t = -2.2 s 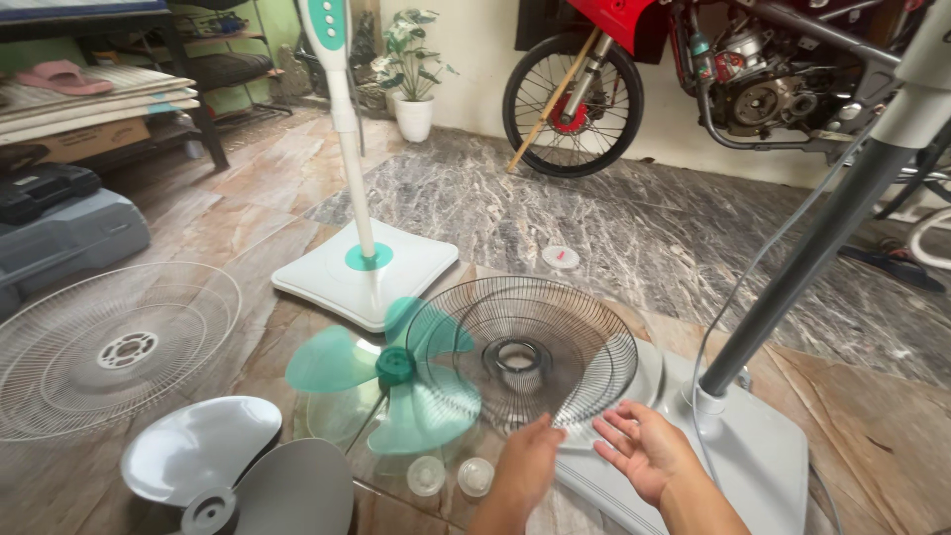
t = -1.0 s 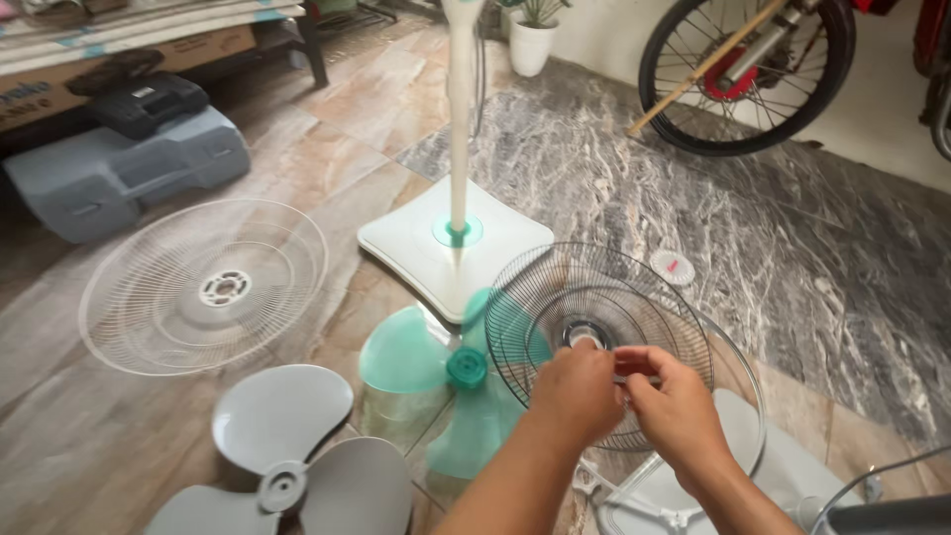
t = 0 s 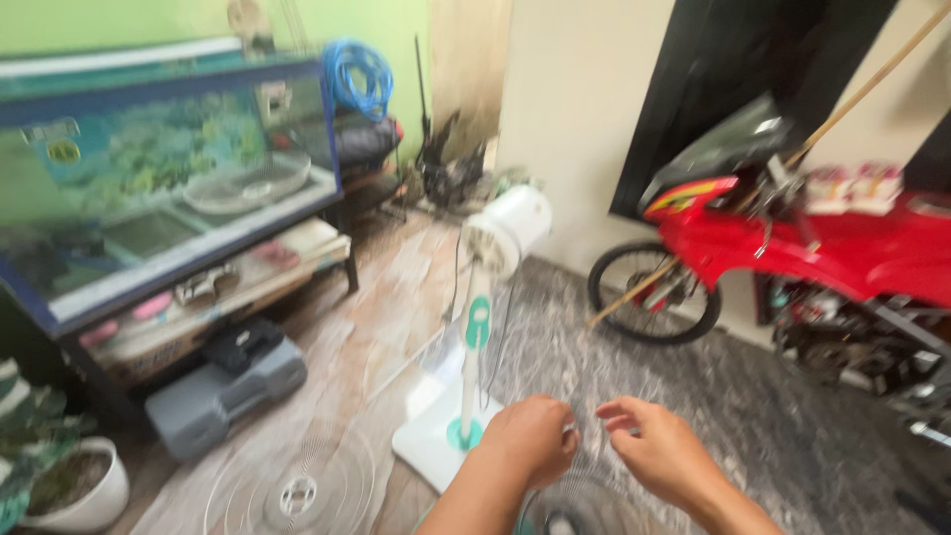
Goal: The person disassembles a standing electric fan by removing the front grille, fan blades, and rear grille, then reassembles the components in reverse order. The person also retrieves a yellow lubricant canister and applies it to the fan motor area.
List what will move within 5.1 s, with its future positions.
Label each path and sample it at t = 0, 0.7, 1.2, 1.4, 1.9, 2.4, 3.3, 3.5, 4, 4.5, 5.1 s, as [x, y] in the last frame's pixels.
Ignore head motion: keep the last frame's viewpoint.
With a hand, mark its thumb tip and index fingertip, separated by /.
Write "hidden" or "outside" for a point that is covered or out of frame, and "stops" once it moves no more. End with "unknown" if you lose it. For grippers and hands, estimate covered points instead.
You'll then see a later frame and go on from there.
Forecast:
left hand: [573, 437]/[565, 437] [526, 352]/[517, 345] [406, 378]/[401, 376] [351, 397]/[351, 392] [266, 398]/[249, 376] [220, 426]/[215, 460] outside outside outside outside outside
right hand: [615, 431]/[602, 411] [574, 320]/[564, 296] [460, 348]/[450, 316] [421, 345]/[407, 319] [365, 339]/[347, 334] [317, 360]/[295, 356] [64, 421]/[39, 418] outside outside outside outside

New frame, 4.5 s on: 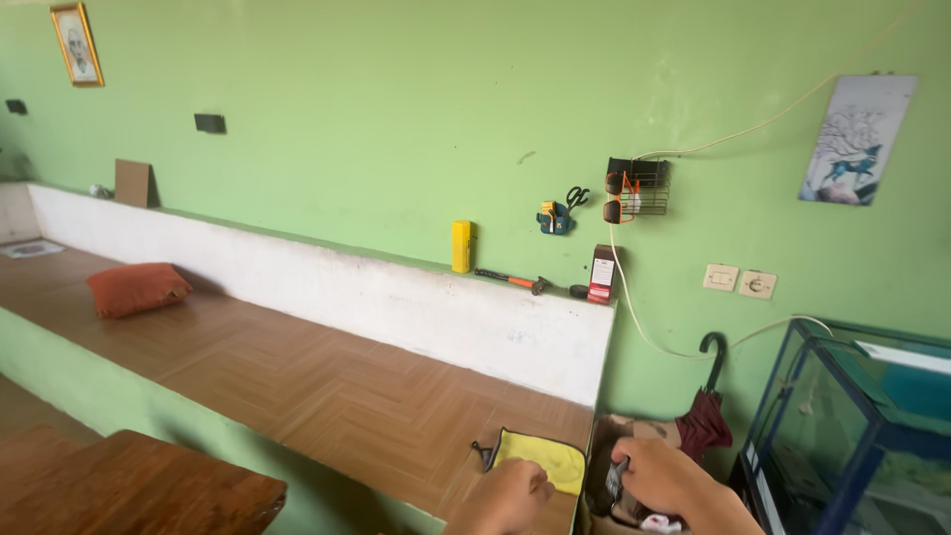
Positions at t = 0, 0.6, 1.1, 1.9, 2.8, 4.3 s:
yellow plastic canister: [462, 251] [462, 251] [462, 251] [462, 251] [476, 260] [393, 278]
yellow canister lid: [462, 229] [462, 229] [462, 229] [462, 229] [474, 232] [396, 248]
left hand: [549, 489]/[536, 494] [547, 428]/[539, 432] [495, 392]/[492, 397] [471, 325]/[463, 324] [429, 312]/[419, 314] [373, 329]/[358, 321]
right hand: [631, 476]/[622, 461] [596, 411]/[580, 402] [556, 380]/[546, 372] [504, 319]/[495, 313] [471, 274]/[467, 248] [388, 288]/[379, 269]

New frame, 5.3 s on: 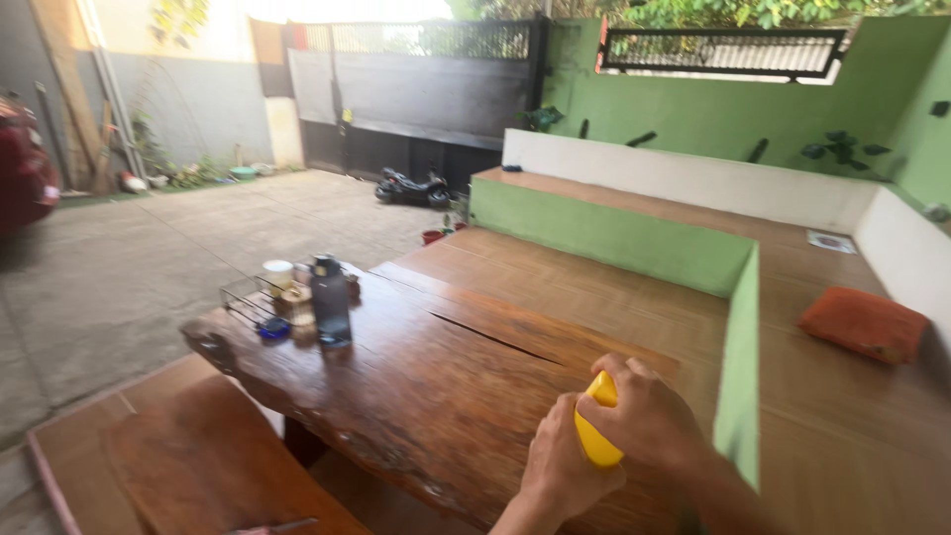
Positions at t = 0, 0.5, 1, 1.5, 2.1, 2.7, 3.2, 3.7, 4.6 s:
yellow plastic canister: [597, 434] [434, 427] [219, 442] [159, 429] [45, 443] [2, 357] [90, 352] [166, 378] [20, 416]
yellow canister lid: [603, 391] [441, 375] [230, 400] [174, 396] [207, 360] [28, 346] [100, 341] [79, 364] [39, 406]
gray chamois cloth: hidden hidden hidden hidden hidden hidden hidden [184, 379] [34, 437]
left hand: [619, 465]/[586, 406] [445, 465]/[410, 410] [189, 494]/[167, 447] [137, 463]/[76, 425] [56, 479]/[28, 419] [47, 388]/[5, 359] [90, 383]/[61, 340] [108, 401]/[100, 370] [18, 449]/[13, 433]
right hand: [582, 401]/[603, 377] [422, 371]/[447, 364] [213, 380]/[244, 388] [152, 374]/[182, 376] [174, 356]/[204, 356] [38, 369]/[25, 348] [103, 356]/[129, 347] [177, 390]/[204, 382] [64, 438]/[71, 426]

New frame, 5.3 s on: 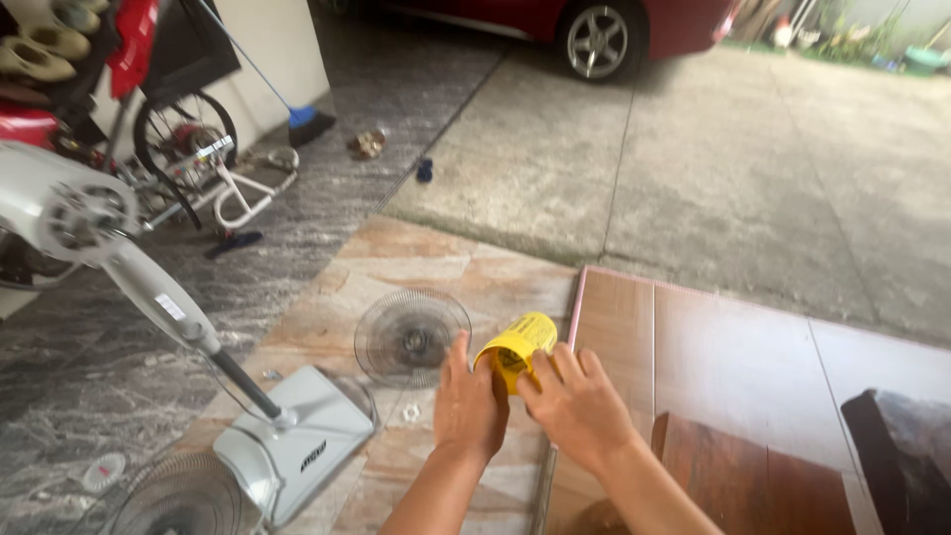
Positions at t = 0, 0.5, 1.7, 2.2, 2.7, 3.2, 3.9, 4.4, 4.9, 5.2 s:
yellow plastic canister: [519, 346] [474, 216] outside outside [400, 192] [415, 279] [436, 310] [499, 267] [466, 266] [471, 279]
yellow canister lid: [589, 402] [534, 332] [409, 149] [406, 97] [460, 289] [467, 326] [503, 322] [541, 288] [495, 295] [496, 303]
gray chamois cloth: [508, 360] [474, 238] hidden hidden [423, 198] [434, 245] [466, 257] [453, 212] [403, 265] [409, 289]
left hand: [493, 376]/[490, 360] [458, 253]/[459, 221] [403, 26]/outside [405, 40]/[394, 27] [418, 203]/[408, 220] [412, 232]/[410, 233] [453, 235]/[447, 237] [413, 174]/[412, 177] [358, 234]/[363, 242] [379, 256]/[375, 261]
right hand: [538, 402]/[534, 382] [511, 263]/[544, 218] [433, 72]/outside [402, 95]/outside [451, 203]/[477, 197] [448, 261]/[450, 262] [443, 313]/[466, 250] [493, 281]/[510, 243] [464, 286]/[492, 262] [469, 303]/[499, 280]

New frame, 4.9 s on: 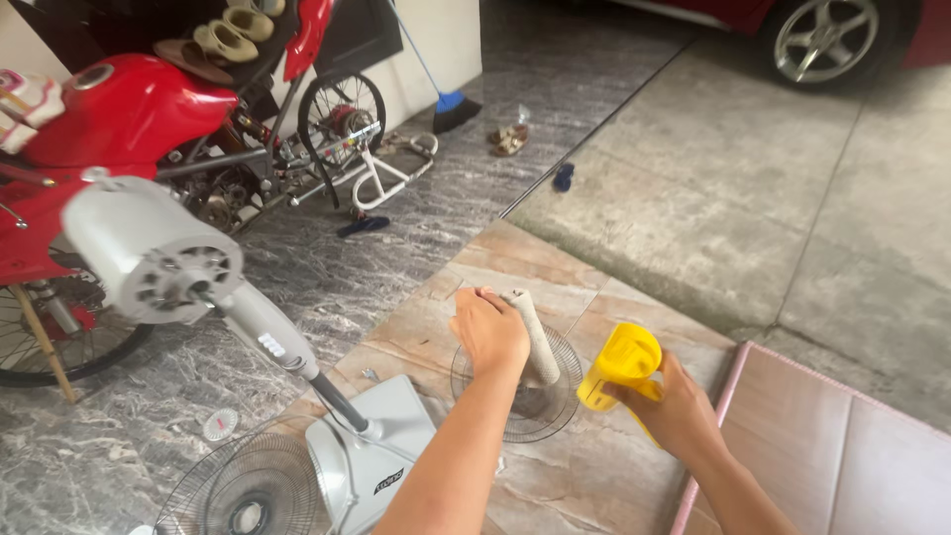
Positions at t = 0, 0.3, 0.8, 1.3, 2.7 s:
yellow plastic canister: [618, 366] [616, 372] [606, 418] [631, 472] [624, 477]
yellow canister lid: [648, 409] [640, 406] [621, 459] [641, 513] [610, 515]
gray chamois cloth: [533, 339] [532, 358] [529, 410] [536, 474] [548, 473]
left hand: [488, 290]/[490, 299] [504, 310]/[498, 314] [517, 389]/[519, 386] [528, 463]/[529, 460] [539, 477]/[537, 469]
right hand: [607, 386]/[649, 355] [605, 396]/[648, 371] [596, 438]/[627, 427] [625, 486]/[652, 483] [646, 515]/[673, 474]

